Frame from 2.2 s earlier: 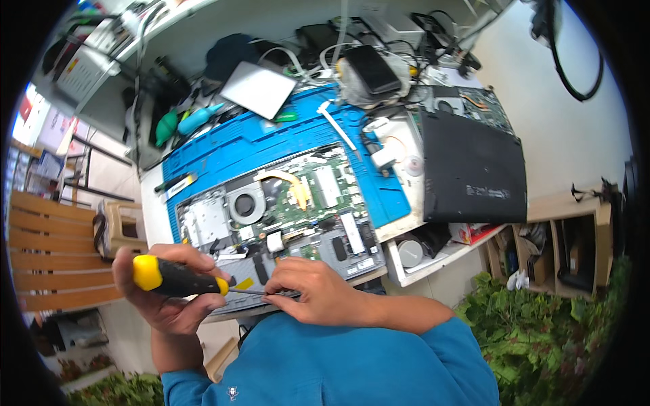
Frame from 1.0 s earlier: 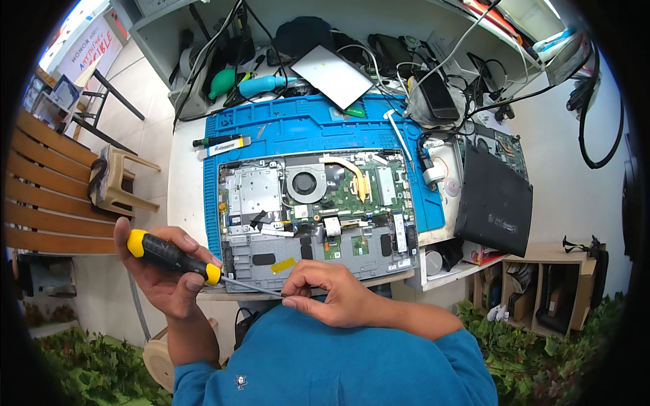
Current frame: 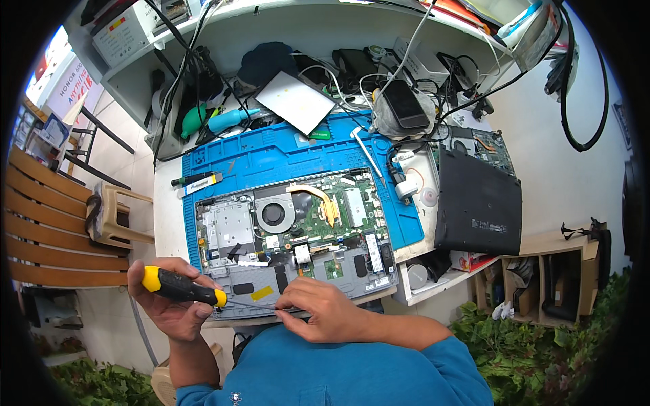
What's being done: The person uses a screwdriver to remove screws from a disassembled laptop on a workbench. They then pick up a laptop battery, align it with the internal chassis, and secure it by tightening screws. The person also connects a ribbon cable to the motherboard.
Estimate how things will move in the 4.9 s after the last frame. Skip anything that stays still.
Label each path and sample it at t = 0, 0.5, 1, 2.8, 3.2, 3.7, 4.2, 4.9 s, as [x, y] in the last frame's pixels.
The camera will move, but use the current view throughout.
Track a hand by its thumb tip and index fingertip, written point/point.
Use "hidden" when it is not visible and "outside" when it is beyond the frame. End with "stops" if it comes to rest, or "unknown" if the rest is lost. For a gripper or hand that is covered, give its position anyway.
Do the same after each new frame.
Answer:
yellow and black screwdriver: [195, 291] [208, 282] [182, 261] [154, 274] [160, 275] [165, 276] [163, 278] [190, 267]
left hand: [212, 306]/[128, 253] [226, 295]/[146, 239] [184, 259]/[136, 219] [145, 265]/[132, 243] [150, 269]/[132, 244] [158, 273]/[133, 245] [154, 271]/[136, 244] [204, 271]/[202, 262]
right hand: [282, 315]/[284, 309] [288, 311]/[290, 304] [280, 314]/[285, 288] [396, 247]/[389, 239] [296, 163]/[307, 159] [260, 140]/[267, 137] [281, 132]/[277, 128] [397, 227]/[394, 220]

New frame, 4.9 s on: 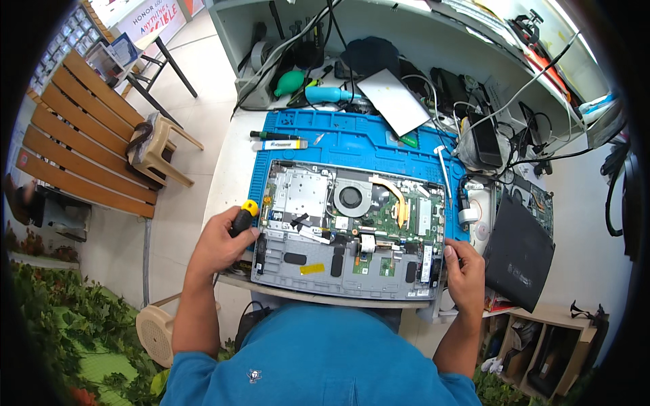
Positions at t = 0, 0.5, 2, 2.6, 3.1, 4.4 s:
yellow and black screwdriver: [241, 222] [212, 107] [269, 87] [270, 89] [266, 91] [237, 110]
left hand: [255, 231]/[254, 221] [226, 106]/[217, 85] [289, 86]/[242, 43] [300, 95]/[241, 35] [300, 102]/[234, 26] [272, 121]/[192, 34]
right hand: [449, 249]/[447, 243] [435, 206]/[436, 195] [332, 153]/[335, 141] [330, 163]/[340, 161] [323, 170]/[342, 166] [323, 182]/[343, 178]

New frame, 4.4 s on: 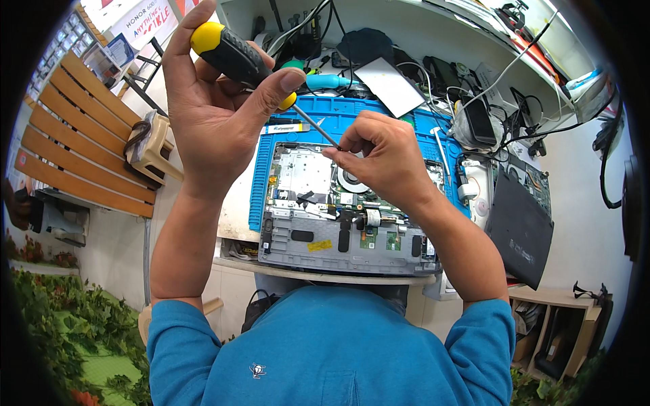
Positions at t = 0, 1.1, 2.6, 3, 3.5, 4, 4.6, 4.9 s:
yellow and black screwdriver: [256, 75] [299, 154] [324, 169] [314, 165] [325, 184] [319, 181] [322, 182] [325, 182]
left hand: [288, 85]/[218, 9] [324, 175]/[295, 100] [340, 188]/[339, 133] [320, 176]/[336, 152] [324, 179]/[336, 149] [304, 180]/[340, 154] [313, 177]/[346, 149] [328, 175]/[349, 144]
right hand: [329, 154]/[348, 150] [348, 217]/[331, 208] [353, 220]/[329, 206] [357, 220]/[326, 207] [344, 219]/[328, 208] [342, 221]/[324, 208] [339, 221]/[332, 212] [340, 221]/[329, 211]

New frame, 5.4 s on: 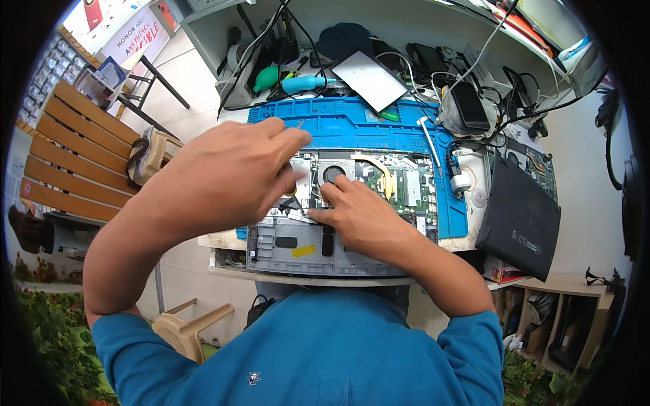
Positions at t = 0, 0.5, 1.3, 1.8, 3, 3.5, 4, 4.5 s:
yellow and black screwdriver: [289, 190] [284, 192] [286, 190] [291, 197] [202, 197] [206, 195] [194, 200] [196, 197]
left hand: [289, 187]/[315, 159] [293, 185]/[304, 152] [286, 183]/[299, 156] [294, 187]/[317, 153] [179, 180]/[176, 162] [182, 177]/[176, 162] [173, 173]/[187, 159] [181, 169]/[190, 157]
right hand: [333, 222]/[315, 213] [334, 222]/[314, 213] [335, 220]/[317, 212] [336, 220]/[318, 212] [349, 168]/[317, 157] [335, 161]/[308, 156] [409, 172]/[393, 149] [459, 239]/[463, 237]

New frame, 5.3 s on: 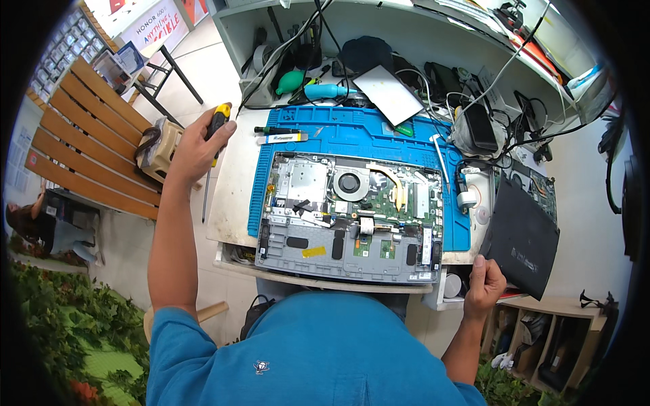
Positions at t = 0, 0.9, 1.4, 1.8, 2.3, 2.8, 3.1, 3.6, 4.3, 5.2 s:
yellow and black screwdriver: [215, 132] [366, 113] [343, 97] [339, 99] [360, 92] stops
black laptop battery: [462, 15] [462, 15] [462, 15] [462, 15] [462, 15] [462, 15] [462, 15] [458, 21] [458, 0] [297, 147]
left hand: [234, 121]/[230, 111] [361, 109]/[379, 108] [339, 93]/[353, 92] [329, 107]/[348, 99] [252, 146]/[263, 127] [255, 260]/[253, 231] [255, 261]/[255, 234] [238, 273]/[235, 250] [247, 266]/[246, 243] [188, 166]/[188, 131]
right hand: [479, 259]/[474, 279] [450, 285]/[454, 282] [452, 283]/[454, 281] [452, 282]/[454, 278] [449, 280]/[450, 274] [440, 270]/[436, 266] [454, 249]/[451, 244] [491, 28]/[481, 36] [505, 15]/[496, 14] [427, 207]/[421, 195]

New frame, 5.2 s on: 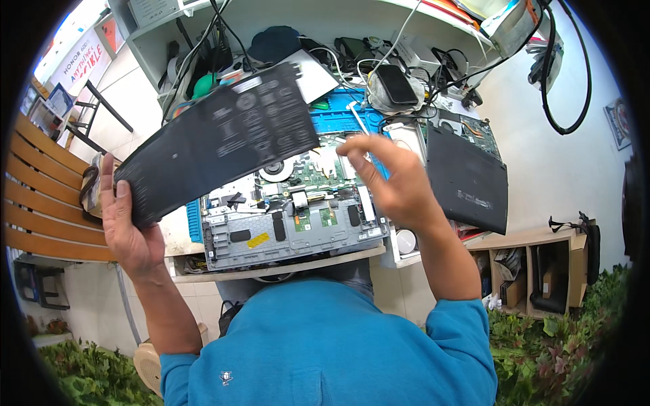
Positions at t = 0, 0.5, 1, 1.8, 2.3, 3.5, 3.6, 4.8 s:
black laptop battery: [216, 142] [174, 179] [166, 183] [170, 187] [169, 190] [275, 201] [276, 200] [300, 216]
left hand: [121, 185]/[116, 153] [119, 225]/[111, 205] [115, 227]/[106, 212] [120, 224]/[116, 207] [120, 223]/[116, 205] [200, 206]/[194, 185] [203, 204]/[196, 182] [251, 252]/[238, 203]
right hand: [349, 164]/[340, 154] [302, 256]/[300, 217] [280, 248]/[280, 206] [295, 264]/[307, 203] [310, 265]/[323, 214] [351, 205]/[355, 172] [348, 202]/[351, 173] [354, 216]/[355, 196]

